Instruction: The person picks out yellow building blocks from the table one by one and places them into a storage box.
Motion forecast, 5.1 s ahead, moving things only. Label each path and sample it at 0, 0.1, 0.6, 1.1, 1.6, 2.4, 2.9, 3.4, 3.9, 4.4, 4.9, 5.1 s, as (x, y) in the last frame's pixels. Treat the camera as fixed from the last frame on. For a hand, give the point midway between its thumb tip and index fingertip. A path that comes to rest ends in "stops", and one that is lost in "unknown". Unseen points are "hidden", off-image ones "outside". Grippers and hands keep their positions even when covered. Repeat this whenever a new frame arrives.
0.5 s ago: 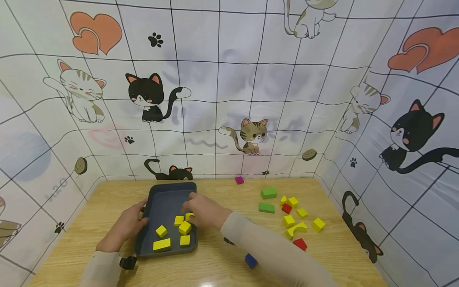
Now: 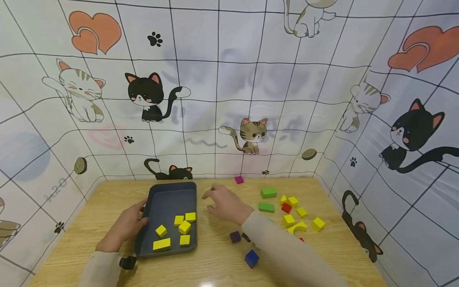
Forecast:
yellow cube block: (293, 201) (293, 201) (293, 201) (291, 199) (290, 198) (283, 190) (255, 189) (221, 191) (192, 198) (188, 205) stops
right hand: (209, 204) (216, 201) (262, 190) (289, 194) (290, 200) (284, 190) (255, 189) (221, 192) (191, 200) (188, 206) (198, 202) (208, 200)

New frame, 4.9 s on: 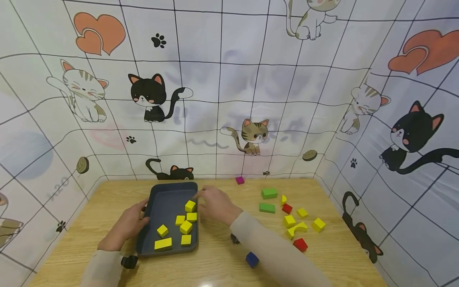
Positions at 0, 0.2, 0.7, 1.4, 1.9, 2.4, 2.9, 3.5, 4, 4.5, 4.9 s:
yellow half-round block: (284, 199) (284, 199) (284, 199) (282, 197) (281, 196) (279, 194) (258, 190) (217, 197) (183, 218) (171, 229) (171, 234)
right hand: (200, 202) (210, 200) (248, 189) (284, 194) (282, 196) (281, 195) (260, 191) (218, 199) (186, 219) (173, 229) (175, 228)

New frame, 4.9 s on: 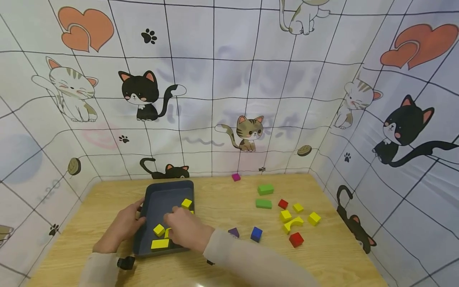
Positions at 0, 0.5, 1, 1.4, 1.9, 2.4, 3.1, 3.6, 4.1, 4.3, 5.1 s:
yellow cube block: (285, 215) (285, 215) (285, 215) (285, 215) hidden hidden (283, 214) (277, 209) (250, 201) (236, 198) (175, 207)
right hand: (171, 228) (190, 218) (219, 209) (240, 207) (270, 206) (281, 212) (281, 215) (277, 212) (251, 204) (236, 201) (175, 210)

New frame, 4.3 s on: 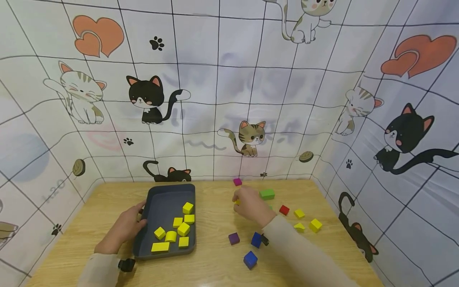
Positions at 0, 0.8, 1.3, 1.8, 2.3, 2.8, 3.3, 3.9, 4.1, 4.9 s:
yellow cube block: (237, 202) (176, 210) (163, 220) (166, 221) stops
yellow arch block: (299, 227) (299, 227) (299, 227) (299, 227) (299, 227) (299, 227) (295, 228) (292, 228) (293, 229) (288, 227)
right hand: (237, 205) (177, 213) (163, 223) (169, 222) (194, 213) (236, 207) (277, 219) (290, 232) (290, 233) (287, 230)

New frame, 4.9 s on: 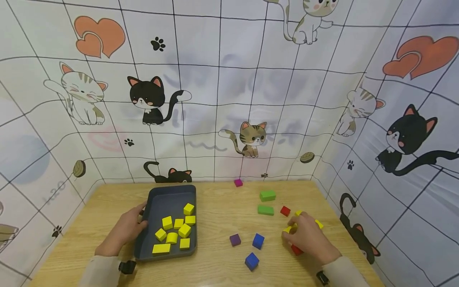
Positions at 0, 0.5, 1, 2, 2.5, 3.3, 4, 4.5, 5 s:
yellow arch block: (290, 229) (265, 213) (218, 198) (180, 206) stops
flat yellow square block: (298, 213) (298, 213) (298, 213) (298, 213) (298, 213) (299, 213) (299, 212) (297, 210) (286, 202)
right hand: (288, 231) (264, 216) (216, 201) (179, 207) (196, 202) (280, 198) (299, 215) (299, 213) (285, 205)

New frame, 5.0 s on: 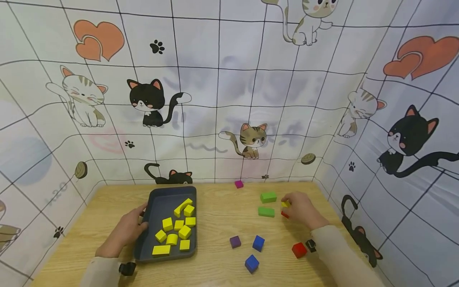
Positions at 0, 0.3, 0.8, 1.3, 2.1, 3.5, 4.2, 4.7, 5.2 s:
flat yellow square block: (286, 203) (263, 196) (220, 193) (181, 201) (167, 213) stops
yellow cube block: (319, 228) (319, 228) (319, 228) (319, 228) (319, 228) hidden (311, 225) (307, 222) (302, 218)
right hand: (285, 206) (263, 200) (220, 196) (183, 205) (170, 206) (295, 213) (313, 227) (309, 225) (303, 221)

